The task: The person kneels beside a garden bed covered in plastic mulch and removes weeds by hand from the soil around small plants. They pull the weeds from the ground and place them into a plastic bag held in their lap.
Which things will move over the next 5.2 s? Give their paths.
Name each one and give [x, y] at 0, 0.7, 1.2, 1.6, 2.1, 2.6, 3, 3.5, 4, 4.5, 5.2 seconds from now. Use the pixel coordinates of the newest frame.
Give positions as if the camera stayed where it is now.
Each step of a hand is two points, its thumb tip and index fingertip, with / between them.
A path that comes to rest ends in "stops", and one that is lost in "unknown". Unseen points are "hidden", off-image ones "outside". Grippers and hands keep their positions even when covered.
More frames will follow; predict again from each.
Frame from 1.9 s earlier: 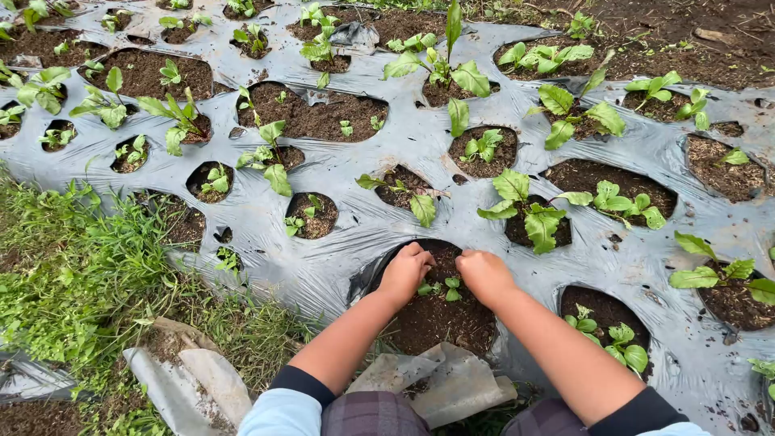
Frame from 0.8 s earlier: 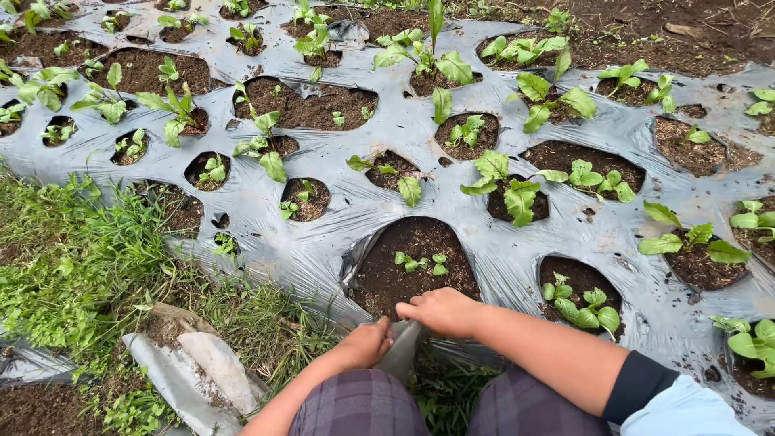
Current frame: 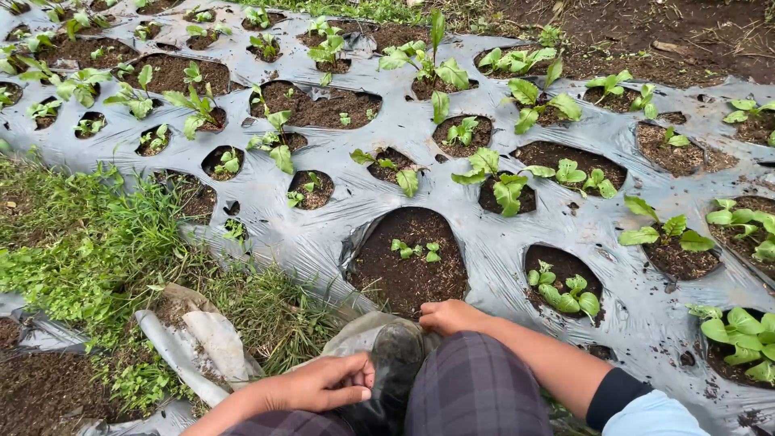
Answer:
translucent plastic bag: [378, 337] [354, 359] hidden hidden hidden hidden hidden hidden hidden hidden hidden
left hand: [368, 398]/[366, 389] [317, 326]/[317, 315] [344, 200]/[348, 193] [370, 171]/[372, 172] [378, 166]/[379, 168] [389, 172]/[388, 172] [342, 197]/[348, 203] [354, 130]/[355, 128] [408, 136]/[411, 136] [458, 127]/[466, 113] [459, 139]/[450, 146]
right hand: [430, 329]/[432, 329] [475, 364]/[476, 371] [406, 205]/[403, 209] [391, 170]/[391, 174] [394, 174]/[402, 174] [391, 173]/[391, 174] [349, 196]/[346, 197] [474, 149]/[475, 153] [451, 137]/[449, 136] [477, 130]/[475, 121] [462, 155]/[466, 153]

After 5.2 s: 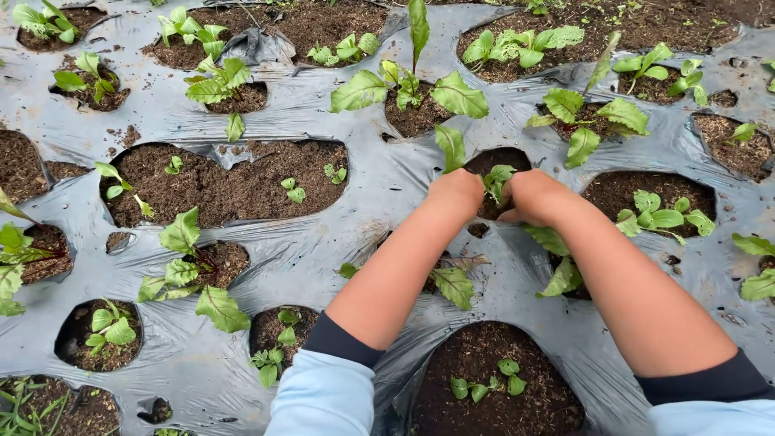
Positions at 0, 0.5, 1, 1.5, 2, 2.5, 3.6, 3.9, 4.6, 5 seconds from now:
left hand: [479, 185]/[464, 193] [466, 205]/[468, 217] [377, 252]/[382, 258] [384, 243]/[395, 219] [391, 244]/[395, 243] [387, 264]/[391, 267] [379, 289]/[404, 276] [309, 315]/[320, 317] [276, 339]/[278, 326] [278, 321]/[275, 308]
right hand: [506, 220]/[506, 212] [492, 220]/[488, 215] [442, 257]/[419, 257] [413, 241]/[420, 230] [439, 244]/[429, 236] [438, 266]/[433, 243] [435, 293]/[419, 289] [372, 336]/[362, 333] [306, 349]/[311, 347] [307, 321]/[306, 320]

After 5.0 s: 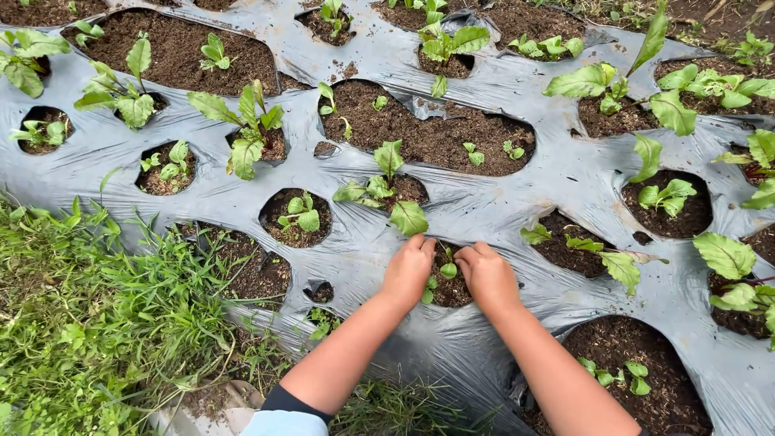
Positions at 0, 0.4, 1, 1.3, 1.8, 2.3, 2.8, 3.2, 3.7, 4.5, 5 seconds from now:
left hand: [431, 254]/[432, 242] [441, 247]/[432, 245] [428, 254]/[428, 258] [422, 257]/[423, 265] [431, 261]/[432, 269] [406, 270]/[409, 269] [409, 267]/[409, 267] [406, 307]/[402, 304] [427, 285]/[433, 278] [440, 254]/[437, 250] [427, 274]/[425, 274]
right hand: [460, 261]/[459, 260] [460, 252]/[457, 250] [464, 265]/[467, 263] [456, 262]/[456, 258] [463, 273]/[462, 276] [443, 300]/[443, 294] [444, 289]/[442, 285] [440, 303]/[440, 301] [487, 285]/[472, 277] [461, 260]/[454, 248] [465, 296]/[462, 275]

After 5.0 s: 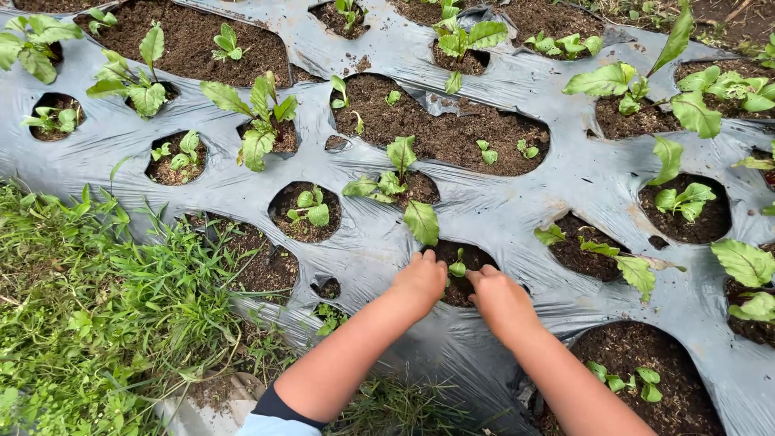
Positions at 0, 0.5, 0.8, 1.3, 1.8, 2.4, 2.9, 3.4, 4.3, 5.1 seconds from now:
left hand: [437, 274]/[435, 273] [430, 270]/[433, 272] [421, 278]/[422, 282] [429, 265]/[434, 259] [389, 214]/[386, 207] [393, 190]/[393, 185] [386, 206]/[384, 212] [394, 218]/[401, 212] [386, 210]/[385, 206] [409, 284]/[415, 281]
right hand: [476, 297]/[473, 275] [453, 294]/[451, 278] [462, 301]/[463, 296] [477, 268]/[460, 254] [428, 198]/[417, 180] [424, 181]/[423, 183] [433, 196]/[435, 201] [421, 203]/[416, 188] [418, 206]/[416, 202] [440, 261]/[436, 263]

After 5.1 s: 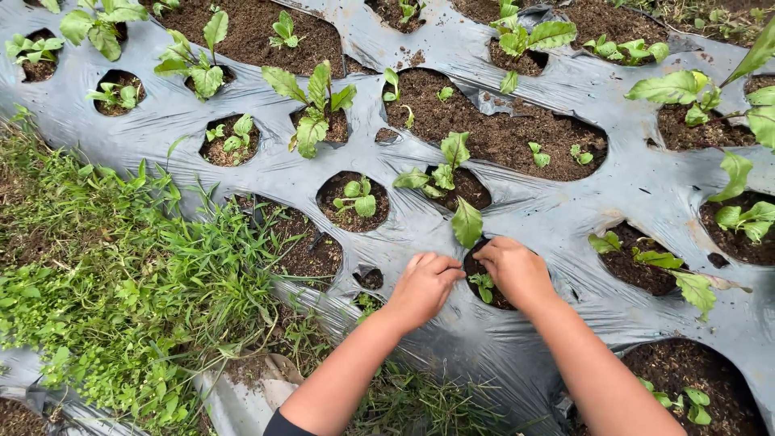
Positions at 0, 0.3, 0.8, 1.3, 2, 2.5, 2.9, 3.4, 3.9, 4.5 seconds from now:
left hand: [453, 281]/[459, 279] [461, 277]/[461, 282] [466, 268]/[477, 262] [474, 264]/[480, 259] [474, 275]/[483, 272] [459, 310]/[470, 294] [466, 264]/[476, 254] [471, 262]/[470, 250] [492, 282]/[476, 280] [407, 187]/[415, 185]
right hand: [487, 261]/[481, 262] [520, 280]/[513, 274] [508, 288]/[510, 271] [501, 306]/[499, 292] [522, 292]/[521, 306] [529, 293]/[526, 289] [516, 295]/[520, 281] [506, 264]/[506, 263] [489, 296]/[497, 283] [472, 203]/[468, 184]

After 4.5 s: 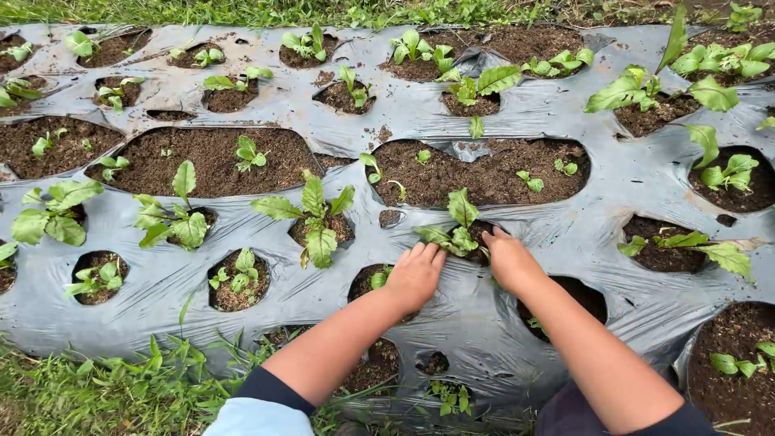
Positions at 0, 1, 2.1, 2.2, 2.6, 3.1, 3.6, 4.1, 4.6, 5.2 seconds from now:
left hand: [436, 266]/[440, 259] [424, 267]/[444, 252] [379, 321]/[376, 314] [380, 315]/[378, 313] [354, 313]/[351, 311] [347, 339]/[343, 328] [354, 347]/[351, 346] [374, 386]/[378, 376] [360, 389]/[361, 378] [370, 395]/[369, 392]
right hand: [499, 255]/[484, 236] [509, 254]/[492, 242] [398, 312]/[397, 309] [397, 313]/[396, 310] [388, 313]/[388, 308] [384, 324]/[384, 318] [378, 343]/[380, 349] [383, 371]/[388, 366] [375, 393]/[377, 385] [397, 389]/[391, 388]

